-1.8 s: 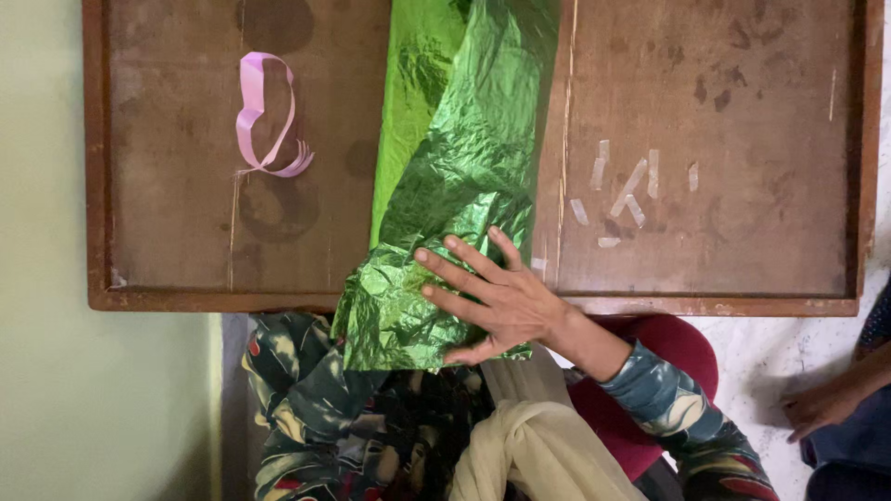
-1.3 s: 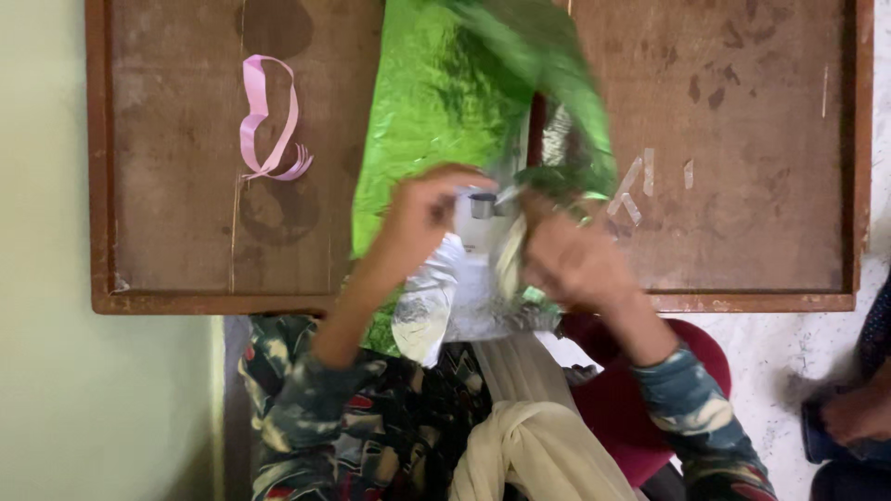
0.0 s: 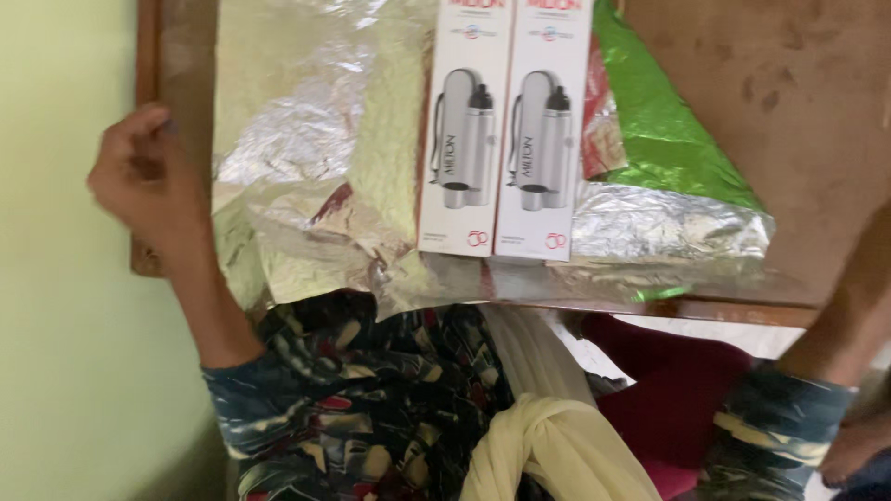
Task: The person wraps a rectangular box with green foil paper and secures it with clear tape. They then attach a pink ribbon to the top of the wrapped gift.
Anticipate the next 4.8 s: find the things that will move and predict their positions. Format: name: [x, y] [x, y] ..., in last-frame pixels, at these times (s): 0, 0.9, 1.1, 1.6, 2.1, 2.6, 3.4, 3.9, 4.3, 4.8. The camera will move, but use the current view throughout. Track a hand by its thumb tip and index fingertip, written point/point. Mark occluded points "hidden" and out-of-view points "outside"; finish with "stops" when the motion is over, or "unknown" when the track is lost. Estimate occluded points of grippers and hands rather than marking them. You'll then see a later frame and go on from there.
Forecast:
green and silver foil wrapping paper: [466, 160] [480, 167] [493, 173] [495, 182] stops
left hand: [168, 128]/[163, 113] [445, 199]/[421, 157] [424, 198]/[383, 161] [434, 148]/[419, 124] [433, 152]/[437, 137] [436, 157]/[429, 137] [437, 156]/[412, 133] [437, 155]/[416, 128] [449, 161]/[416, 121] [442, 153]/[420, 117]
right hand: [824, 198]/[831, 186] [653, 189]/[723, 138] [653, 175]/[732, 124] [571, 179]/[583, 151] [579, 186]/[573, 174] [574, 187]/[586, 167] [591, 177]/[662, 128] [581, 187]/[639, 139] [572, 190]/[623, 146] [561, 190]/[611, 151]

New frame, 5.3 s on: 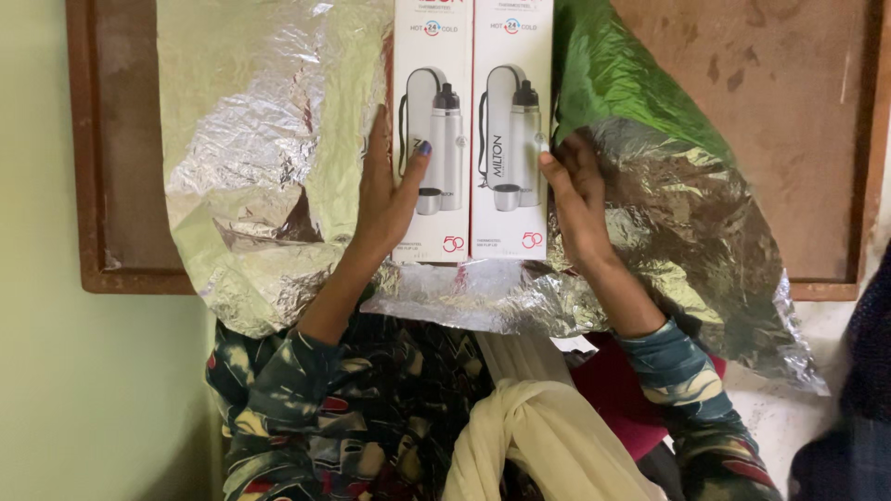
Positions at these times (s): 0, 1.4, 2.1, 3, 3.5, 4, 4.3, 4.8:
green and silver foil wrapping paper: [466, 160] [466, 160] [466, 160] [476, 140] [490, 149] [472, 152] [426, 145] [411, 154]
left hand: [426, 149]/[379, 103] [485, 186]/[412, 94] [488, 184]/[416, 94] [494, 186]/[426, 97] [495, 188]/[427, 100] [497, 191]/[426, 104] [499, 189]/[427, 100] [491, 200]/[449, 136]
right hand: [544, 157]/[568, 133] [845, 231]/outside outside [787, 152]/[828, 66] [852, 157]/[836, 122] [859, 112]/[840, 43] [621, 160]/[615, 121] [504, 189]/[540, 107]

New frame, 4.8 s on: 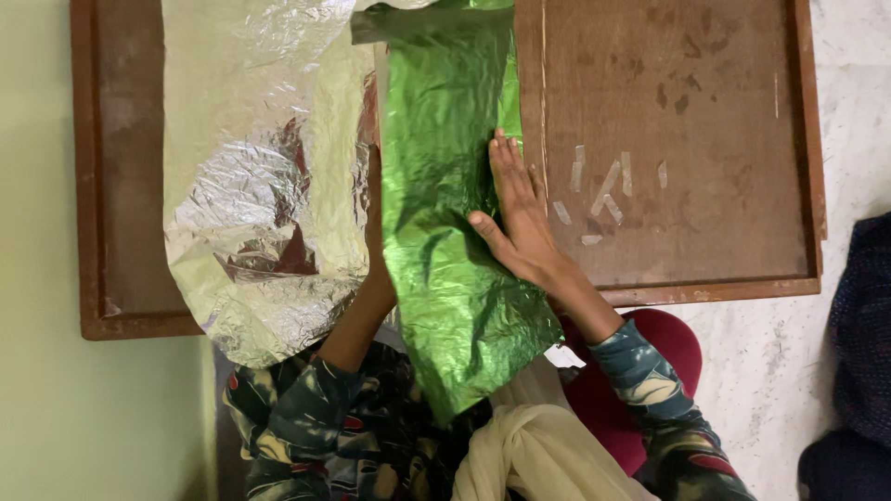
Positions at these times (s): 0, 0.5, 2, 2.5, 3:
green and silver foil wrapping paper: [383, 188] [382, 192] [382, 211] stops
left hand: [460, 227]/[418, 170] [431, 222]/[445, 224] [383, 186]/[366, 138] [377, 182]/[362, 137] [449, 198]/[459, 164]
right hand: [470, 215]/[498, 140] [448, 229]/[480, 150] [414, 290]/[404, 222] [417, 301]/[397, 234] [419, 299]/[421, 248]

